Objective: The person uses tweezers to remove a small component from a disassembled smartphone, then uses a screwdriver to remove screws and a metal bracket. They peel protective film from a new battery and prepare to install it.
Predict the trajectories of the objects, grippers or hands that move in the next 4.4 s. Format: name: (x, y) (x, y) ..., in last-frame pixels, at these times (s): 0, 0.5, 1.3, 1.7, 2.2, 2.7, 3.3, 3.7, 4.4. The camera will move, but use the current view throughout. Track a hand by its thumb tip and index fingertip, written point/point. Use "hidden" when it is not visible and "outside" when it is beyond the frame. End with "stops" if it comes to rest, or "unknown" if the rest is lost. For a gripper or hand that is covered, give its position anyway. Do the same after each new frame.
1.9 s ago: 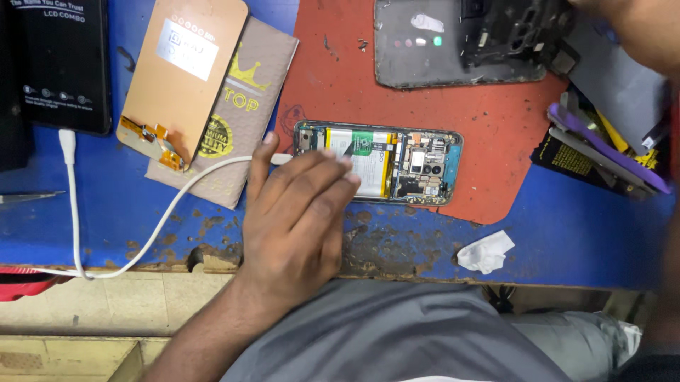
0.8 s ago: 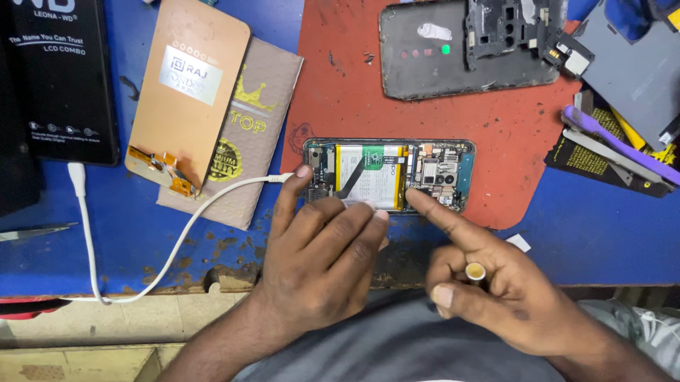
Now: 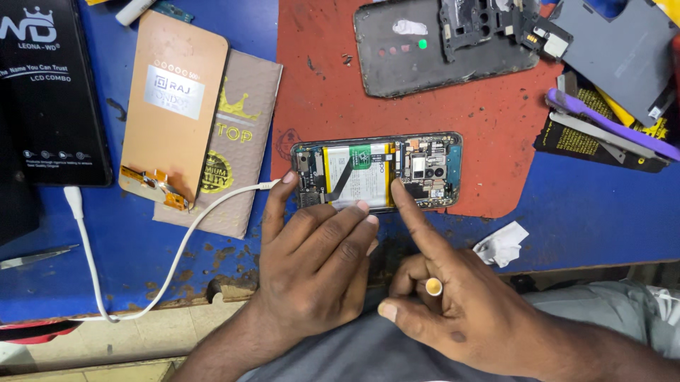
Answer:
gold precision screwdriver: (433, 291) (473, 217) (444, 199) (441, 192) (592, 217) (577, 211) (549, 192) (542, 181) (529, 164)
left hand: (365, 243)/(371, 221) (367, 245)/(375, 223) (366, 244)/(376, 219) (372, 244)/(377, 221) (369, 243)/(377, 217) (378, 230)/(390, 190) (372, 216)/(385, 178) (374, 216)/(386, 180) (379, 219)/(390, 178)
right hand: (389, 313)/(407, 187) (431, 204)/(428, 183) (411, 191)/(419, 172) (413, 189)/(425, 172) (521, 184)/(541, 173) (529, 178)/(539, 174) (508, 169)/(518, 163) (509, 169)/(519, 158) (511, 159)/(519, 146)

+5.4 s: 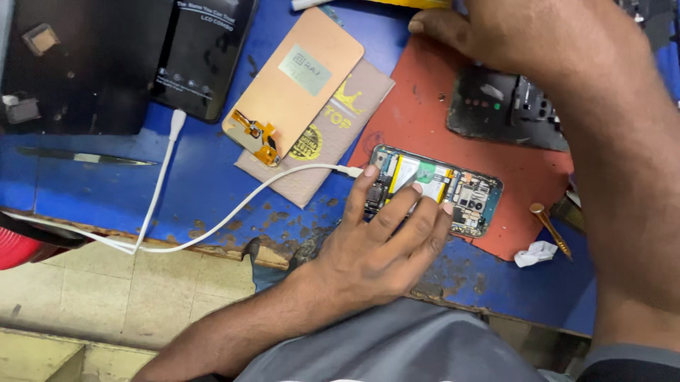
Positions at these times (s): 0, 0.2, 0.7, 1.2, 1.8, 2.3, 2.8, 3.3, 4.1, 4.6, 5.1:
grey-backed replacement phone screen: hidden hidden hidden (569, 21) (438, 146) (385, 142) (396, 143) (402, 146) (399, 147) (394, 157) (396, 163)
left hand: (429, 241)/(438, 210) (430, 243)/(440, 219) (434, 239)/(442, 216) (438, 241)/(445, 216) (452, 271)/(451, 192) (376, 173)/(393, 146) (386, 169)/(406, 147) (387, 168)/(408, 146) (387, 177)/(402, 156) (385, 189)/(392, 174) (390, 192)/(392, 178)

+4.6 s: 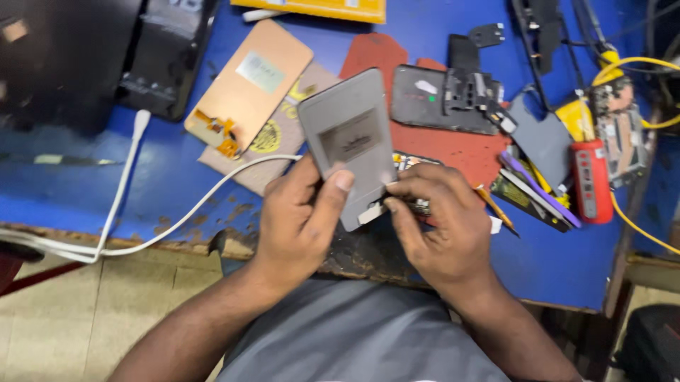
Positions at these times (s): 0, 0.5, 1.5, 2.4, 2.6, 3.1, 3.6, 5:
grey-backed replacement phone screen: (348, 146) (351, 152) (392, 169) (362, 157) (360, 156) (368, 160) (290, 136) (345, 145)
left hand: (342, 175)/(348, 163) (347, 177)/(348, 165) (372, 208)/(369, 170) (364, 208)/(352, 177) (364, 210)/(351, 177) (363, 209)/(350, 169) (325, 199)/(277, 118) (356, 202)/(335, 125)
right hand: (390, 198)/(399, 183) (388, 205)/(393, 192) (402, 207)/(408, 198) (405, 203)/(404, 190) (406, 204)/(403, 192) (412, 207)/(413, 198) (642, 175)/(637, 173) (531, 215)/(538, 215)

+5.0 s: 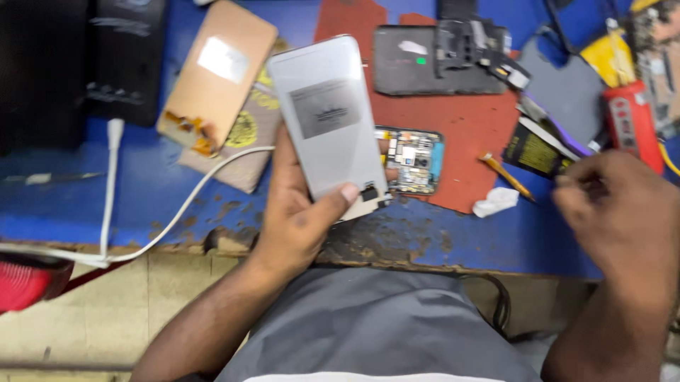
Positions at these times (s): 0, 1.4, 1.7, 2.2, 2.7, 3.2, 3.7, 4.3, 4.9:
grey-backed replacement phone screen: (330, 127) (354, 139) (353, 137) (361, 142) (371, 146) (363, 140) (350, 130) (343, 138) (335, 130)
thin silver cutter blade: hidden (390, 194) (388, 193) (388, 199) (383, 207) (418, 172) (459, 132) stops
left hand: (348, 187)/(318, 105) (366, 207)/(343, 120) (367, 206)/(344, 125) (366, 210)/(346, 128) (368, 210)/(342, 126) (366, 207)/(335, 119) (363, 196)/(336, 131) (360, 200)/(341, 147) (358, 194)/(341, 143)
right hand: (562, 178)/(570, 177) (419, 198)/(411, 185) (419, 200)/(410, 187) (427, 207)/(413, 190) (426, 211)/(408, 200) (445, 197)/(424, 182) (414, 208)/(427, 170) (394, 205)/(424, 181) (389, 200)/(420, 176)

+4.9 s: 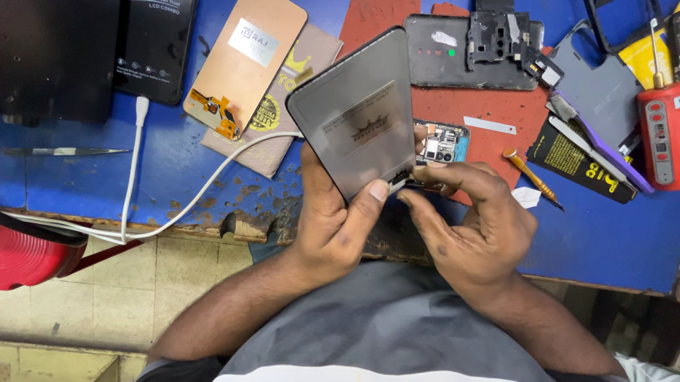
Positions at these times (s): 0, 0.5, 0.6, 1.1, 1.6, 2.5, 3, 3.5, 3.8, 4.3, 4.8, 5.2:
grey-backed replacement phone screen: (358, 120) (372, 131) (373, 135) (357, 123) (381, 143) (411, 163) (421, 154) (409, 132) (425, 138) (427, 136) (400, 113) (418, 123)
left hand: (378, 186)/(364, 133) (382, 193)/(377, 137) (381, 195)/(382, 141) (379, 187)/(370, 129) (384, 199)/(367, 142) (392, 221)/(382, 161) (397, 219)/(384, 156) (394, 202)/(376, 138) (397, 203)/(379, 133) (398, 205)/(381, 132) (386, 186)/(363, 109) (393, 190)/(372, 118)
right hand: (408, 194)/(442, 171) (415, 199)/(456, 178) (416, 204)/(459, 182) (406, 189)/(447, 173) (413, 194)/(459, 186) (422, 227)/(461, 244) (425, 229)/(465, 241) (419, 203)/(448, 219) (418, 209)/(451, 213) (425, 212)/(451, 224) (421, 199)/(451, 199) (417, 195)/(436, 187)

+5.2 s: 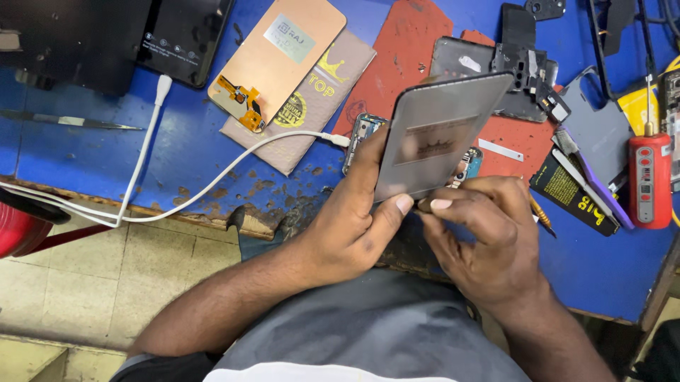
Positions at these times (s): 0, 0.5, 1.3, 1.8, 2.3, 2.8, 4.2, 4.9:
grey-backed replacement phone screen: (436, 140) (442, 142) (429, 128) (434, 132) (416, 112) (427, 123) (433, 119) (417, 112)
left hand: (403, 201)/(393, 130) (406, 207)/(400, 131) (399, 194)/(392, 117) (403, 198)/(397, 122) (394, 185)/(389, 107) (398, 187)/(394, 112) (406, 180)/(413, 98) (402, 168)/(409, 91)
right hand: (423, 209)/(448, 203) (420, 213)/(444, 221) (412, 204)/(432, 195) (416, 203)/(437, 206) (416, 207)/(433, 203) (405, 203)/(412, 189) (407, 205)/(422, 207) (411, 199)/(417, 202)

